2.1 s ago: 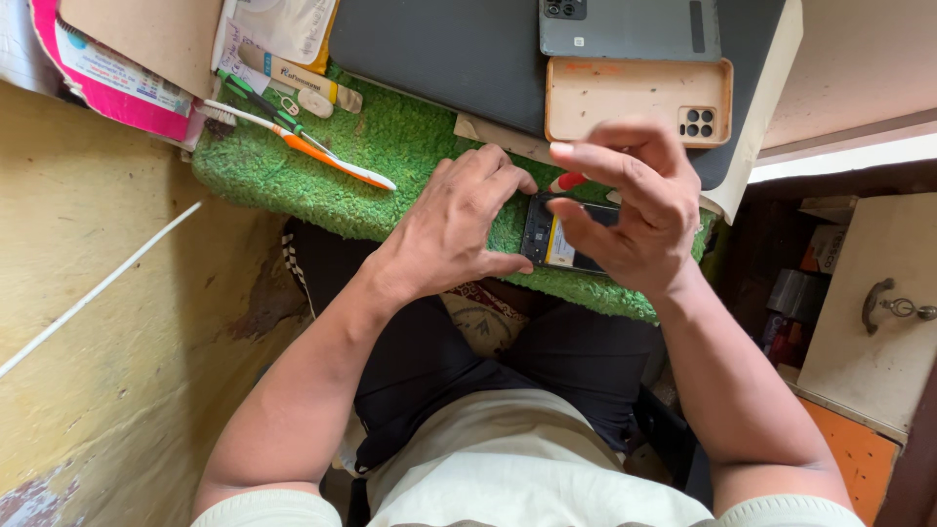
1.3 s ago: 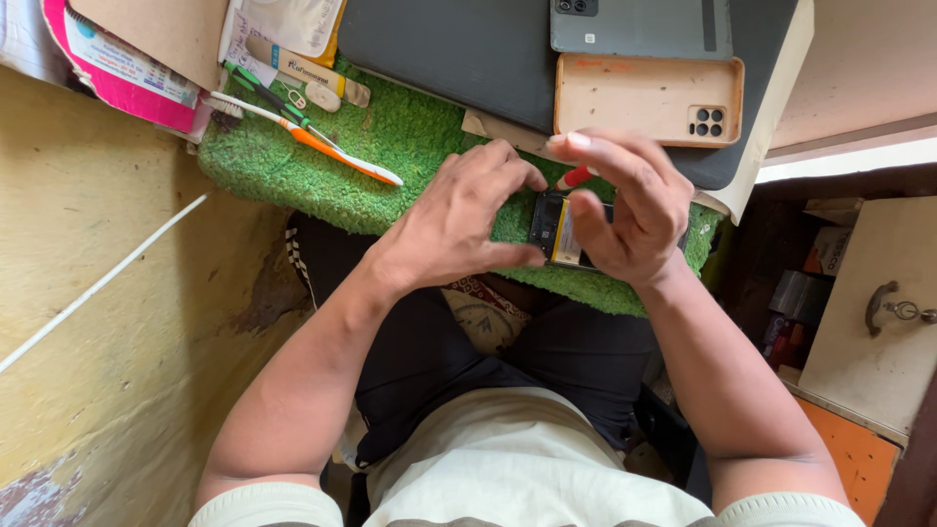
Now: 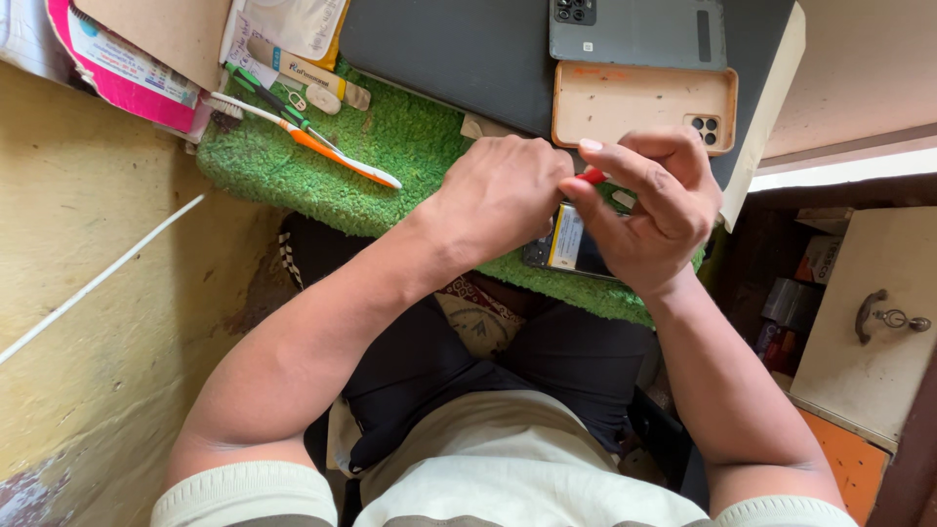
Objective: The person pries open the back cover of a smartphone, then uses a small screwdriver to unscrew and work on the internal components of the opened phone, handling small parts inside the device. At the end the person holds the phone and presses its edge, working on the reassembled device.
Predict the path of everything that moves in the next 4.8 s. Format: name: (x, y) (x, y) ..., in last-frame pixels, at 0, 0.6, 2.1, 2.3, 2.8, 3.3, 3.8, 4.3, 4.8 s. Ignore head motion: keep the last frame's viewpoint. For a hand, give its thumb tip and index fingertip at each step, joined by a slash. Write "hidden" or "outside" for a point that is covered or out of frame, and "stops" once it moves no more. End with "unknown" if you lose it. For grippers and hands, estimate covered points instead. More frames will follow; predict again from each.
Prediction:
red and white screwdriver: (593, 177) (605, 165) (637, 159) (637, 159) (639, 159) (609, 171) (594, 174) (591, 178) (627, 160)
left hand: (544, 193)/(543, 190) (557, 179)/(542, 196) (536, 181)/(526, 192) (535, 183)/(528, 192) (527, 188)/(525, 186) (522, 197)/(515, 190) (522, 200)/(516, 192) (526, 201)/(518, 192) (520, 191)/(516, 194)
right hand: (563, 182)/(594, 138) (582, 169)/(612, 131) (652, 154)/(674, 128) (653, 154)/(674, 128) (653, 154)/(675, 120) (626, 165)/(649, 129) (601, 172)/(620, 136) (597, 178)/(597, 144) (648, 156)/(648, 123)

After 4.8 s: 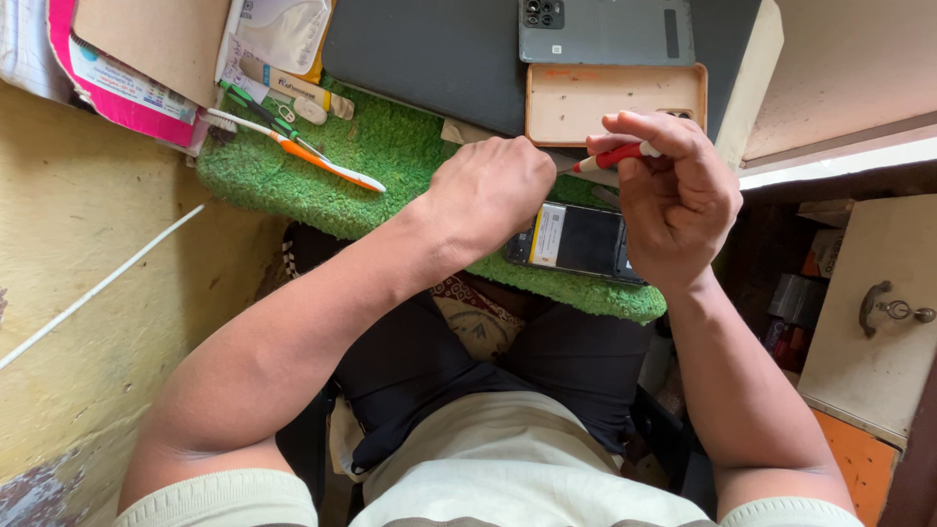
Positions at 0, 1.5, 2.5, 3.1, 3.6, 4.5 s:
red and white screwdriver: (606, 158) (639, 146) (576, 187) (562, 195) (551, 201) (549, 195)
left hand: (511, 194)/(508, 197) (533, 135)/(519, 143) (519, 277)/(513, 181) (515, 279)/(520, 187) stops
right hand: (627, 154)/(622, 121) (663, 145)/(664, 112) (578, 183)/(582, 143) (564, 190)/(570, 151) (534, 201)/(544, 165) (523, 208)/(536, 156)

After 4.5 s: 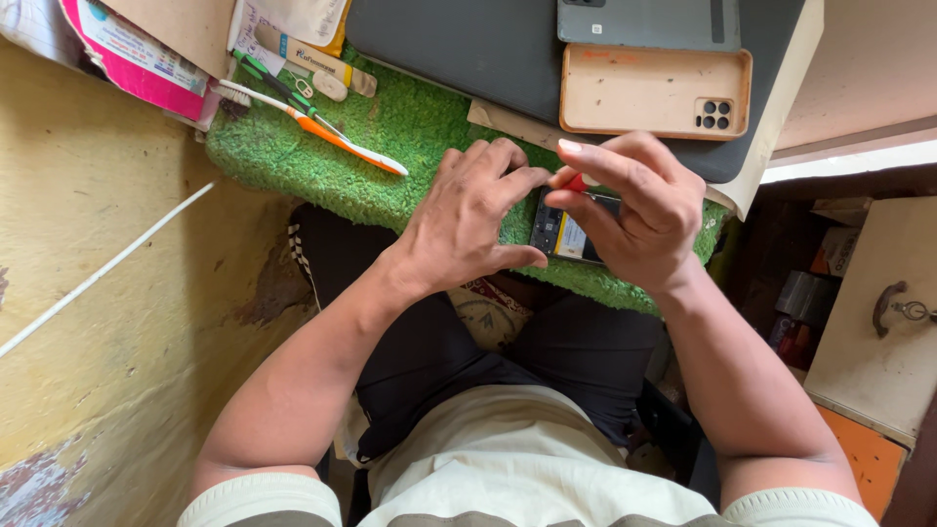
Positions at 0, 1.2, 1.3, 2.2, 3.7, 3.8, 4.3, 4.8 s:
red and white screwdriver: (575, 183) (587, 179) (585, 187) (607, 172) (590, 193) (585, 201) (583, 199) (593, 183)
left hand: (537, 270)/(545, 175) (542, 270)/(549, 175) (545, 268)/(555, 174) (558, 261)/(561, 167) (558, 259)/(562, 166) (555, 257)/(562, 168) (558, 258)/(560, 163) (543, 206)/(547, 205)
right hand: (547, 195)/(565, 141) (572, 191)/(579, 137) (585, 194)/(576, 149) (596, 175)/(611, 120) (579, 196)/(581, 151) (604, 202)/(578, 170) (559, 214)/(576, 160) (572, 193)/(587, 136)

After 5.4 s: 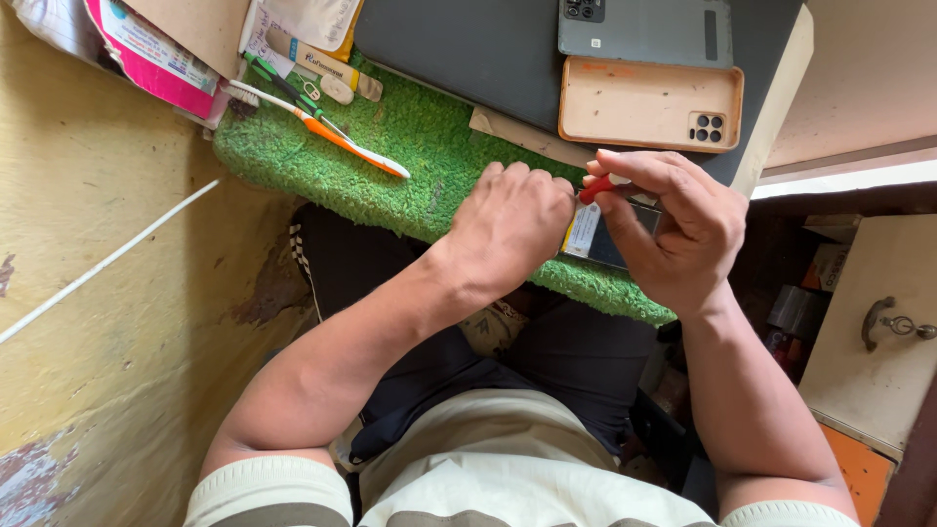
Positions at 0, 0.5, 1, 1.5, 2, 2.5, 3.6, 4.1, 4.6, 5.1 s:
red and white screwdriver: (596, 187) (648, 161) (644, 163) (614, 180) (601, 193) (573, 233) (580, 226) (579, 230) stops
left hand: (555, 207)/(551, 210) (544, 214)/(544, 213) (531, 198)/(520, 192) (542, 210)/(530, 209) (531, 239)/(546, 176) (533, 250)/(555, 174) (536, 249)/(556, 176) (535, 255)/(554, 176) (529, 264)/(546, 178) (536, 265)/(547, 177)
right hand: (603, 193)/(609, 157) (669, 150)/(691, 118) (669, 158)/(687, 122) (623, 173)/(639, 137) (600, 190)/(616, 151) (595, 236)/(572, 217) (567, 230)/(580, 195) (582, 233)/(581, 207) (589, 242)/(575, 217) (560, 258)/(572, 219)

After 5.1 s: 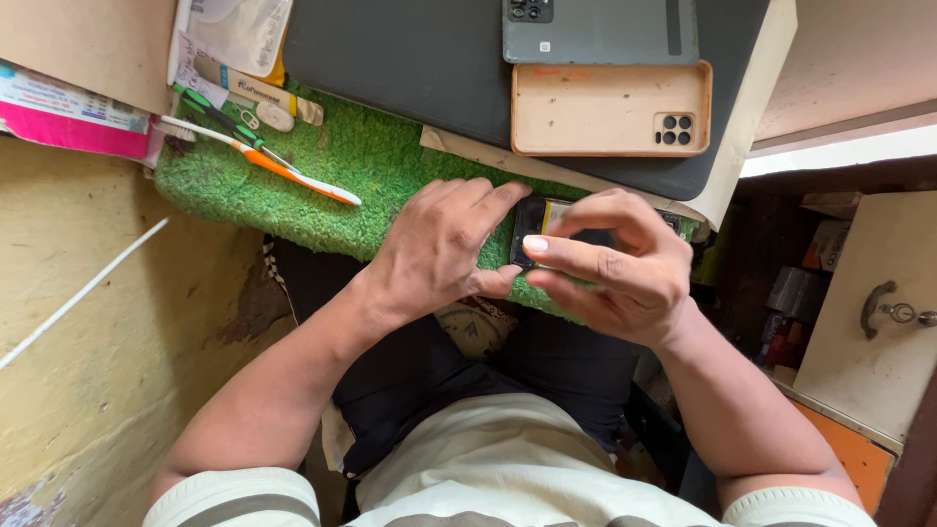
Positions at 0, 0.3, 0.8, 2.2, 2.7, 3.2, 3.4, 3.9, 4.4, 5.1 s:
red and white screwdriver: (545, 251) (548, 252) (552, 253) (570, 233) (549, 258) (562, 264) stops
right hand: (529, 273)/(535, 237) (559, 271)/(542, 239) (530, 263)/(539, 226) (564, 235)/(563, 191) (540, 269)/(538, 237) (543, 262)/(537, 238) (539, 296)/(534, 267) (532, 276)/(534, 244) (566, 275)/(555, 248) (559, 266)/(554, 233)

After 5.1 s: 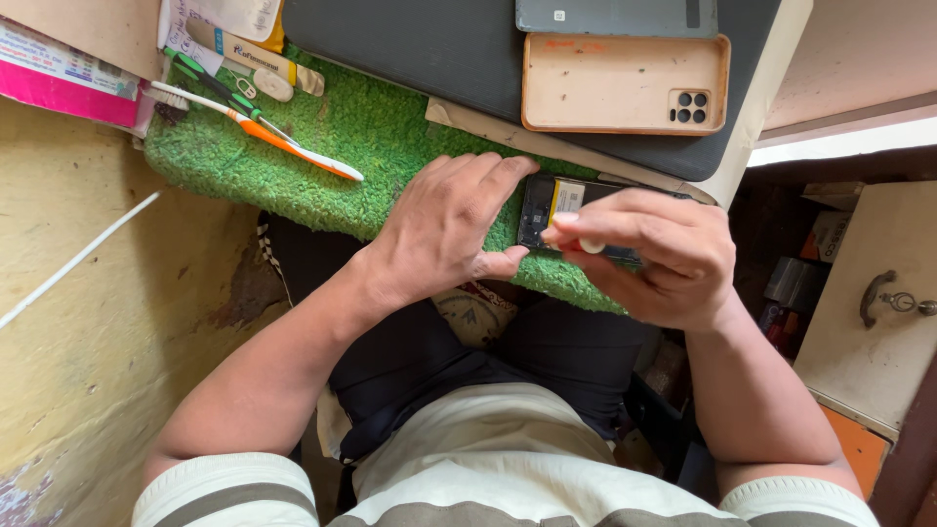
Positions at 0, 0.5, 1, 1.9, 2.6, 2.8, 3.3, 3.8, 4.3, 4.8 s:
red and white screwdriver: (574, 244) (573, 237) (572, 229) (631, 254) (756, 135) (724, 104) (677, 80) (677, 70) (779, 63) (733, 114)
opened black smartphone with exposed battery: (600, 218) (600, 218) (600, 218) (586, 210) (585, 132) (575, 149) (566, 154) (568, 163) (547, 226) (527, 221)
left hand: (518, 258)/(526, 165) (517, 259)/(527, 164) (520, 258)/(529, 159) (543, 260)/(520, 170) (543, 166)/(548, 175) (539, 182)/(534, 192) (531, 188)/(527, 198) (535, 192)/(530, 204) (499, 236)/(501, 223) (478, 258)/(475, 212)
right hand: (565, 249)/(563, 213) (565, 273)/(556, 237) (574, 235)/(551, 205) (605, 236)/(604, 198) (725, 150)/(742, 64) (723, 112)/(739, 30) (682, 93)/(686, 47) (710, 75)/(683, 33) (779, 74)/(768, 57) (733, 122)/(724, 106)

